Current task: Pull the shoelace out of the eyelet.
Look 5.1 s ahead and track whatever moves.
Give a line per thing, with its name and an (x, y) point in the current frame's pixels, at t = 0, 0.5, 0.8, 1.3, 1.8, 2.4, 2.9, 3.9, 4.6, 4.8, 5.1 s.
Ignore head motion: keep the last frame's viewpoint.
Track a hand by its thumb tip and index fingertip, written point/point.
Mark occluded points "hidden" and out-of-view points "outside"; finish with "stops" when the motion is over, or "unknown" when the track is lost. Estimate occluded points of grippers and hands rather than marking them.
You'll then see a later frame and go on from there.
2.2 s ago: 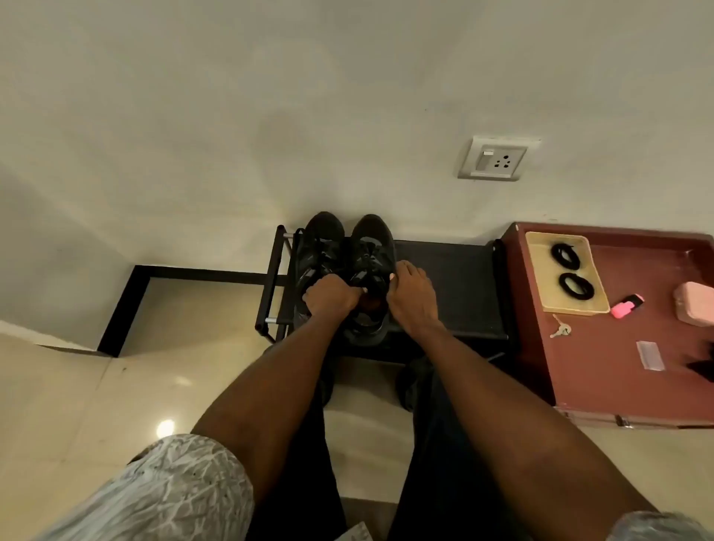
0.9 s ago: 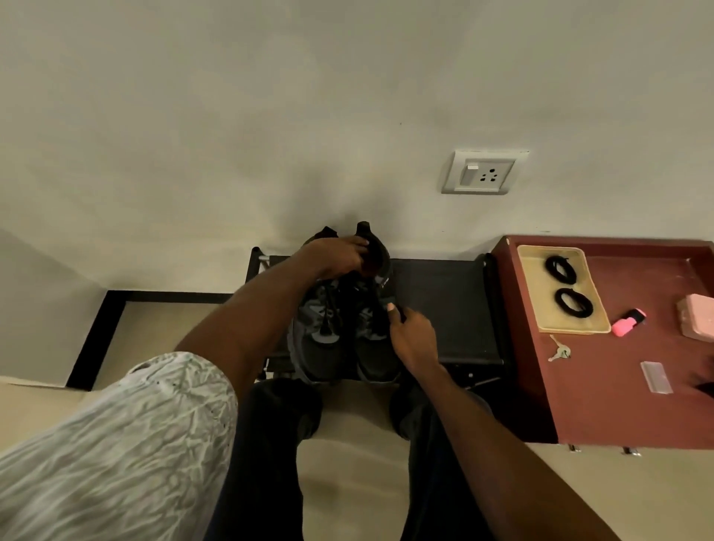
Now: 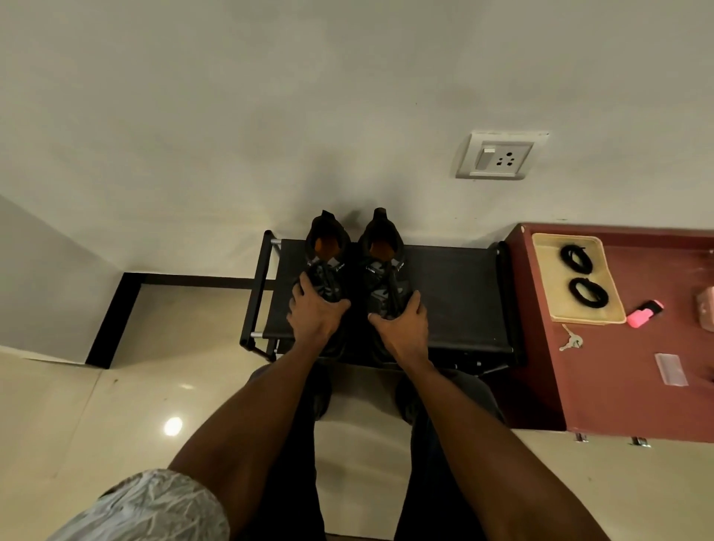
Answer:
black sneaker with orange insole: (385, 284) (396, 290) stops
black shoelace: (385, 281) (396, 284) (402, 285) (399, 273) (398, 275) (394, 270) (405, 265) (398, 282) (395, 293) (398, 281) (396, 285)
left hand: (349, 301)/(302, 274) (360, 278)/(349, 263) (400, 284)/(392, 278) (379, 251)/(377, 255) (323, 230)/(323, 234) (372, 253)/(369, 238) (320, 229)/(315, 221) (381, 242)/(380, 244) (369, 341)/(368, 346) (372, 264)/(369, 273) (394, 248)/(380, 267)
right hand: (370, 313)/(419, 293) (409, 280)/(411, 301) (408, 278)/(409, 285) (413, 276)/(419, 280) (473, 266)/(472, 267) (410, 262)/(409, 268) (475, 246)/(469, 251) (420, 256)/(416, 252) (419, 331)/(415, 331) (436, 272)/(435, 282) (399, 249)/(416, 270)

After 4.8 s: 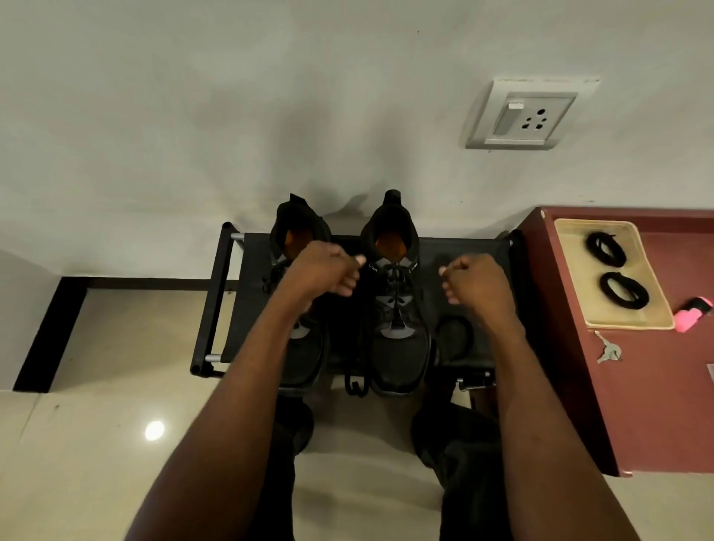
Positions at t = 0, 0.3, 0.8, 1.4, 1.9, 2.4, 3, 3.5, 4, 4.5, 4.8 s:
black shoelace: (395, 284) (392, 289) (392, 289) (392, 289) (394, 276) (396, 270) (399, 264) (400, 268) (395, 296) (393, 283) (412, 271)
left hand: (361, 264)/(357, 275) (389, 242)/(372, 267) (376, 255)/(367, 267) (391, 252)/(365, 265) (386, 257)/(391, 245) (389, 261)/(390, 255) (344, 234)/(345, 227) (344, 222)/(345, 217) (344, 356)/(334, 369) (374, 265)/(364, 239) (377, 292)/(365, 268)
right hand: (442, 270)/(441, 283) (395, 243)/(418, 271) (410, 252)/(420, 272) (402, 254)/(414, 276) (404, 271)/(407, 260) (413, 258)/(410, 254) (439, 253)/(437, 249) (471, 234)/(463, 238) (435, 345)/(434, 355) (402, 277)/(419, 275) (468, 234)/(455, 246)

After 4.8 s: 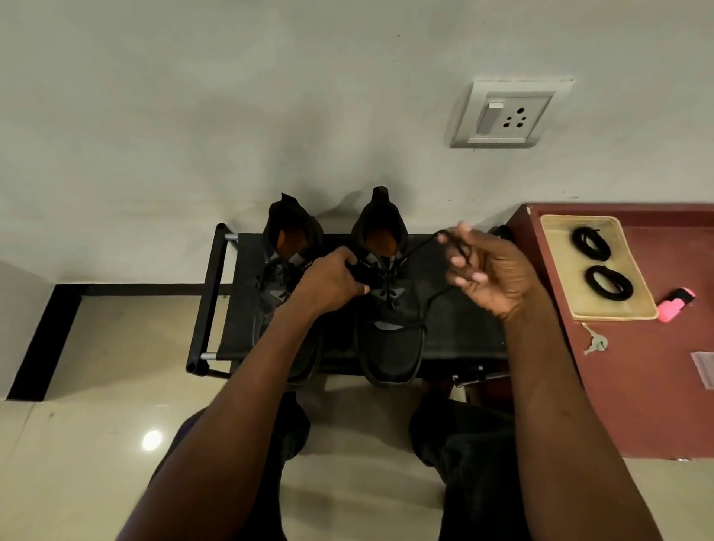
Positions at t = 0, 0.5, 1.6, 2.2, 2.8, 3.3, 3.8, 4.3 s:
black shoelace: (402, 268) (391, 286) (386, 295) (386, 276) (380, 279) (386, 273) (384, 273) (355, 241)
left hand: (368, 289)/(356, 267) (338, 273)/(347, 290) (383, 250)/(365, 264) (384, 246)/(382, 238) (369, 260)/(367, 249) (391, 257)/(388, 259) (380, 251)/(383, 242) (292, 203)/(287, 201)
right hand: (454, 230)/(442, 242) (466, 339)/(480, 347) (398, 249)/(415, 268) (401, 253)/(409, 256) (400, 247)/(392, 245) (403, 233)/(394, 239) (398, 245)/(390, 245) (401, 245)/(391, 250)

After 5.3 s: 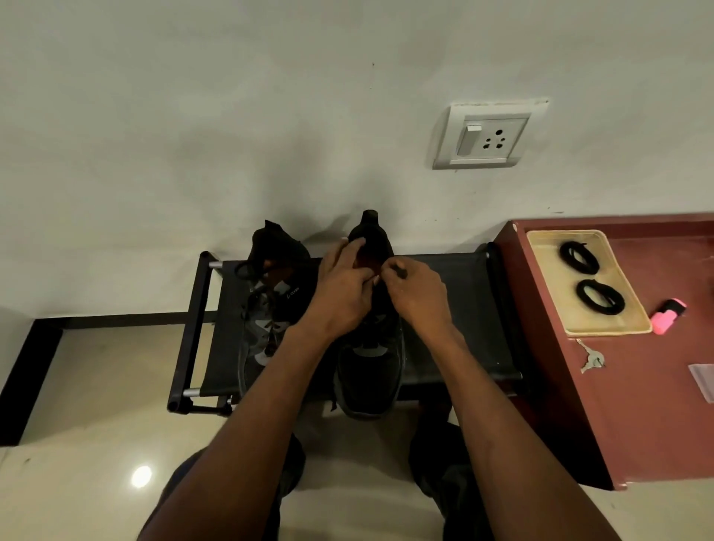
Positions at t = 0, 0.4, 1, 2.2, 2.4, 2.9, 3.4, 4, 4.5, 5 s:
black shoelace: (374, 298) (319, 274) (366, 315) (374, 296) (395, 286) (388, 271) (361, 299) (365, 316) (365, 316) (363, 302)
left hand: (371, 276)/(374, 275) (242, 216)/(216, 201) (337, 273)/(335, 284) (348, 270)/(343, 250) (350, 272)/(347, 252) (344, 270)/(344, 250) (346, 268)/(346, 256) (357, 268)/(345, 260) (345, 285)/(338, 267) (350, 277)/(353, 262)
right hand: (388, 267)/(379, 274) (393, 267)/(381, 273) (392, 278)/(387, 262) (400, 268)/(389, 266) (432, 268)/(426, 257) (454, 248)/(448, 237) (370, 296)/(362, 288) (368, 269)/(387, 267) (407, 285)/(404, 257) (372, 298)/(366, 298)

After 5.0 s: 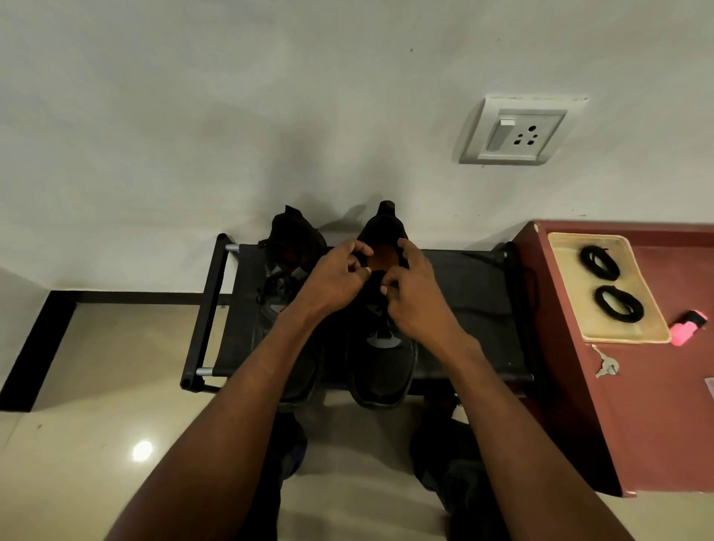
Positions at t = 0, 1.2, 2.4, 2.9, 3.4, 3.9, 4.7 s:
black shoelace: (380, 293) (380, 294) (408, 283) (392, 295) (379, 291) (402, 285) (422, 275)
right hand: (388, 290)/(383, 290) (391, 281)/(380, 268) (467, 256)/(461, 247) (428, 255)/(417, 255) (381, 286)/(373, 270) (434, 252)/(423, 251) (457, 248)/(449, 236)

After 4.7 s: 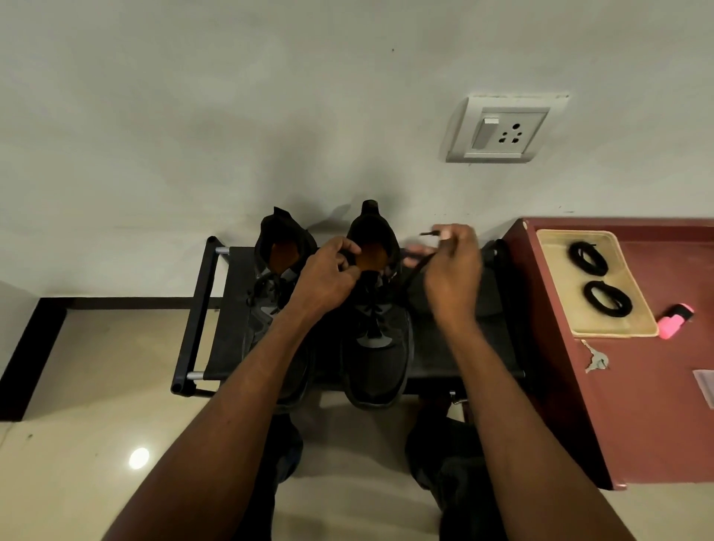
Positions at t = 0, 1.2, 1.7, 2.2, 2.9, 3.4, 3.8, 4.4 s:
black shoelace: (411, 274) (391, 299) (363, 297) (385, 298) (383, 299) (340, 270) (385, 298) (375, 313)
left hand: (352, 268)/(359, 253) (390, 294)/(389, 283) (350, 289)/(351, 281) (382, 294)/(384, 287) (378, 292)/(381, 283) (271, 226)/(264, 217) (380, 283)/(379, 284) (370, 255)/(356, 261)
right hand: (446, 246)/(437, 234) (409, 271)/(394, 271) (400, 277)/(391, 271) (400, 277)/(390, 269) (400, 277)/(392, 266) (405, 278)/(393, 273) (402, 278)/(392, 274) (391, 277)/(388, 268)

